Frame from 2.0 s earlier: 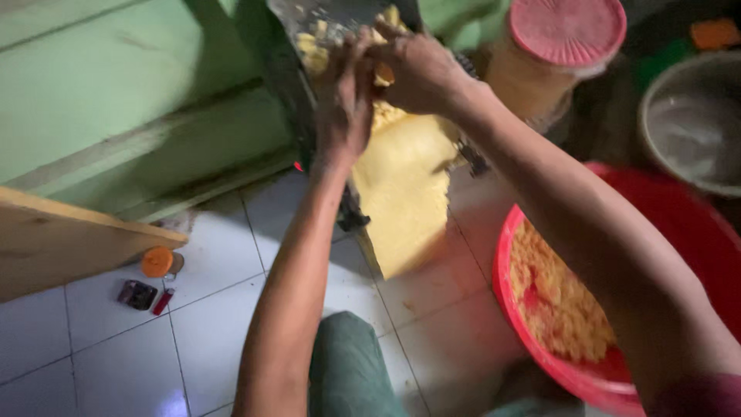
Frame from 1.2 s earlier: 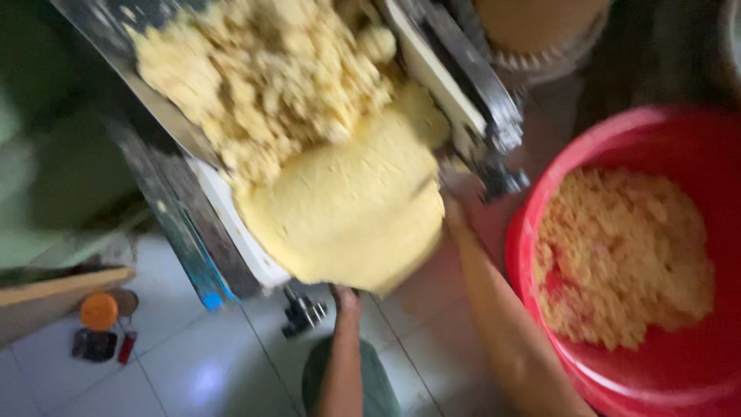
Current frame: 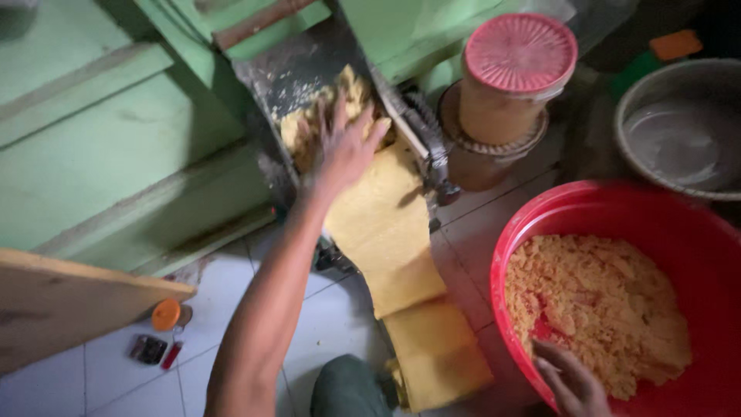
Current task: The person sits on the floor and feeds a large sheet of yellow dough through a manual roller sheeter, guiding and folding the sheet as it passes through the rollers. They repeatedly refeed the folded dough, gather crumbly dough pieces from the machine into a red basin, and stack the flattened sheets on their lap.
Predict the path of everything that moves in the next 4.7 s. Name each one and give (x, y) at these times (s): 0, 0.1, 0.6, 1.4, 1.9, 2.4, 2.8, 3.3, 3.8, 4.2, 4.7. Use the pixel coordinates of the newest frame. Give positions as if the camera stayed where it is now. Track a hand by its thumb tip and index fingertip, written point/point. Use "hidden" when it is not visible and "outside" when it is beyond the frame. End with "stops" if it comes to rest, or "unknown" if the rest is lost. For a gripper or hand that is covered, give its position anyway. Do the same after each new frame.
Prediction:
clump of crumbly yellow dough: hidden hidden hidden hidden hidden hidden hidden (517, 344) (591, 343) (618, 348) (611, 344)
left hand: (381, 124)/(371, 97) (389, 154)/(376, 133) (366, 126)/(340, 94) (335, 165)/(331, 152) (330, 164)/(330, 165) (331, 147)/(325, 142) (349, 159)/(356, 150) (357, 163)/(349, 125) (344, 167)/(340, 152) (355, 139)/(351, 132) (386, 154)/(378, 124)
right hand: (542, 365)/(538, 346) (568, 352)/(564, 336) (611, 307)/(617, 298) (527, 270)/(542, 246) (580, 334)/(599, 312) (526, 346)/(533, 304) (522, 365)/(503, 323) (534, 365)/(508, 322) (569, 354)/(574, 330) (596, 354)/(597, 338) (598, 335)/(591, 326)

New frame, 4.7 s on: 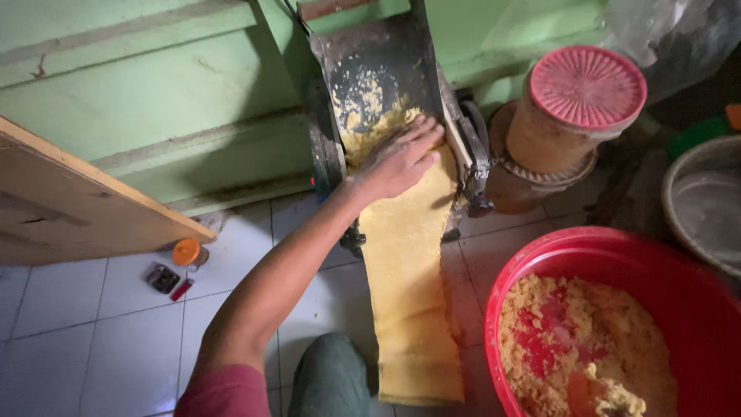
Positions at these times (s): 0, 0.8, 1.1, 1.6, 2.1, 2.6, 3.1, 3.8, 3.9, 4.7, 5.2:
clump of crumbly yellow dough: (604, 394) (517, 214) (391, 72) (382, 88) (385, 95) (385, 92) (386, 97) (401, 102) (399, 99) (383, 94) (404, 120)
left hand: (435, 156)/(434, 126) (364, 104)/(365, 82) (347, 100)/(340, 69) (410, 150)/(407, 124) (422, 157)/(421, 144) (421, 148)/(422, 136) (422, 163)/(421, 156) (386, 109)/(382, 85) (387, 124)/(382, 104) (414, 145)/(433, 134) (400, 74)/(400, 66)
right hand: (594, 381)/(589, 371) (549, 207)/(522, 194) (380, 92)/(388, 62) (465, 160)/(471, 132) (576, 357)/(579, 347) (571, 377)/(577, 368) (564, 389)/(572, 384) (554, 390)/(560, 384) (552, 389)/(557, 383) (547, 387)/(552, 379) (546, 387)/(554, 380)

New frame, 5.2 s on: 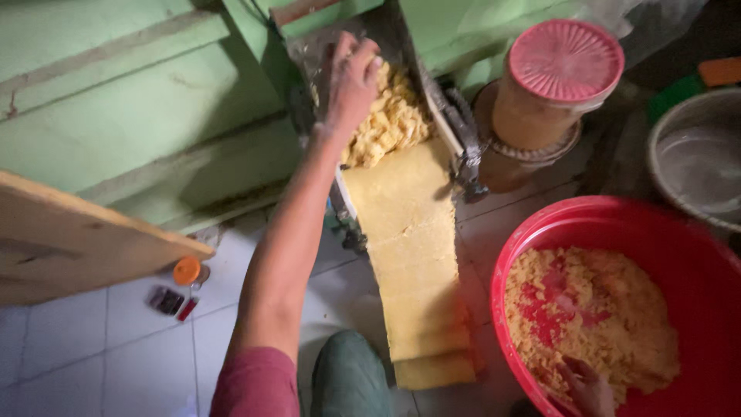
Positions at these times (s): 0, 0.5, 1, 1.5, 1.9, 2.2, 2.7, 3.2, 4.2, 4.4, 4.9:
clump of crumbly yellow dough: (388, 114) (396, 115) (383, 109) (372, 112) (382, 114) (386, 109) (372, 110) (395, 112) (362, 121) (366, 126) (391, 118)
left hand: (379, 68)/(378, 60) (389, 114)/(372, 91) (379, 144)/(392, 136) (409, 146)/(424, 136) (363, 163)/(365, 145) (377, 151)/(377, 138) (405, 143)/(411, 142) (376, 120)/(376, 97) (421, 117)/(418, 93) (422, 141)/(423, 120) (364, 153)/(372, 144)
right hand: (553, 357)/(560, 348) (552, 356)/(556, 349) (547, 355)/(551, 348) (544, 357)/(547, 351) (543, 356)/(548, 351) (544, 356)/(544, 351) stops

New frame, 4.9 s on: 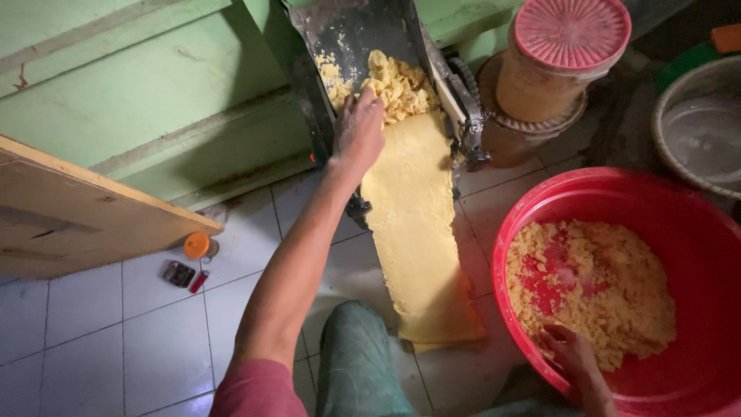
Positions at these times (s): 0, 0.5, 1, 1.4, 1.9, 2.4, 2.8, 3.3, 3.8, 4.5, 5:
clump of crumbly yellow dough: (394, 88) (377, 87) (407, 93) (402, 95) (403, 101) (383, 108) (394, 100) (406, 100) (386, 106) (409, 99) hidden
clump of crumbly yellow dough: hidden hidden hidden hidden hidden hidden (545, 336) (520, 324) (519, 325) (568, 341) (606, 288)
left hand: (368, 125)/(375, 115) (421, 121)/(417, 111) (398, 84)/(397, 68) (381, 114)/(377, 102) (381, 141)/(390, 122) (365, 135)/(366, 125) (380, 126)/(377, 123) (406, 98)/(402, 79) (379, 89)/(347, 61) (411, 115)/(395, 93) (412, 85)/(412, 75)
right hand: (540, 329)/(538, 324) (539, 329)/(536, 325) (541, 328)/(538, 324) (537, 326)/(535, 319) (596, 300)/(619, 292) (581, 263)/(608, 239) (540, 355)/(539, 298) (515, 334)/(500, 301) (519, 334)/(502, 308) (558, 340)/(549, 313) (616, 270)/(594, 251)

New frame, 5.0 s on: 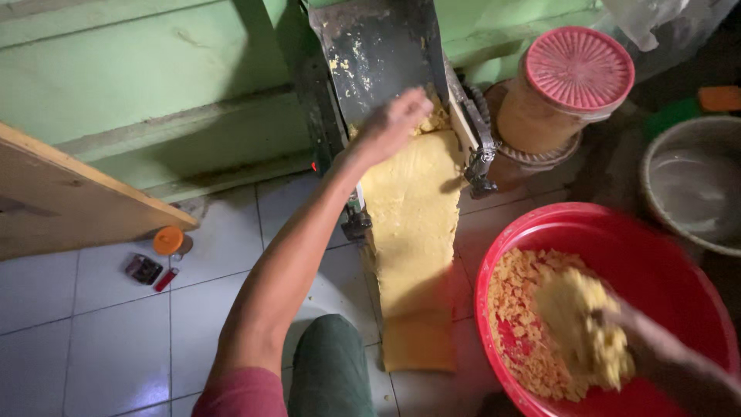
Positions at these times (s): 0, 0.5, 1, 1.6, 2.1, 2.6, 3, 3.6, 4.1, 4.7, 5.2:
yellow dough sheet: (413, 243) (413, 243) (413, 243) (413, 243) (413, 243) (413, 243) (413, 243) (413, 243) (413, 243) (413, 243) (399, 190)
clump of crumbly yellow dough: (585, 327) (384, 62) (378, 87) (385, 90) (395, 96) (397, 105) (395, 127) (388, 114) (393, 109) (406, 115) (380, 115)
left hand: (421, 105)/(419, 94) (354, 68)/(350, 42) (384, 139)/(386, 113) (411, 131)/(430, 112) (389, 124)/(377, 107) (378, 92)/(373, 76) (408, 118)/(401, 105) (381, 138)/(377, 120) (387, 142)/(389, 134) (402, 104)/(399, 100) (406, 216)/(407, 209)
right hand: (597, 311)/(574, 288) (377, 88)/(384, 36) (407, 129)/(397, 98) (566, 369)/(577, 355) (550, 381)/(560, 370) (539, 385)/(544, 373) (542, 381)/(551, 371) (557, 356)/(595, 328) (517, 374)/(529, 340) (539, 367)/(535, 342) (412, 231)/(440, 211)

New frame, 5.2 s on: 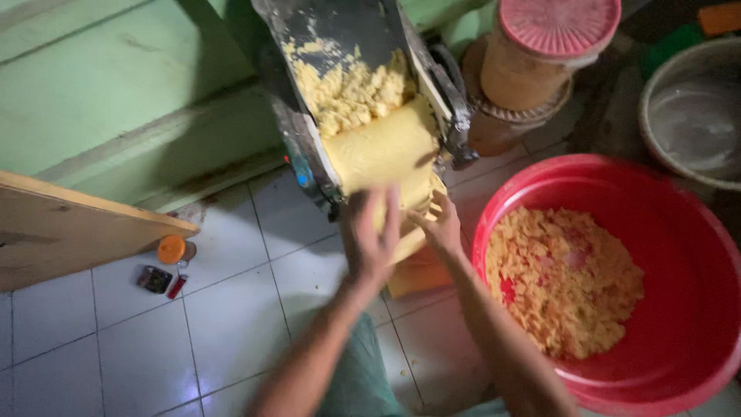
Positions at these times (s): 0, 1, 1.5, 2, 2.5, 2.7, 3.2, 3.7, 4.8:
yellow dough sheet: (388, 168) (358, 68) (371, 99) (373, 100) (375, 101) (376, 100) (384, 110) (387, 112) (405, 228)
left hand: (396, 195)/(396, 187) outside (322, 21)/(333, 6) (315, 40)/(334, 23) (321, 41)/(328, 28) (319, 54)/(328, 43) (333, 80)/(342, 63) (341, 94)/(349, 86) (359, 336)/(358, 330)
right hand: (409, 207)/(436, 182) outside (353, 24)/outside (368, 38)/(344, 12) (365, 30)/(355, 13) (374, 31)/(361, 22) (384, 49)/(367, 43) (391, 63)/(378, 61) (485, 310)/(499, 281)

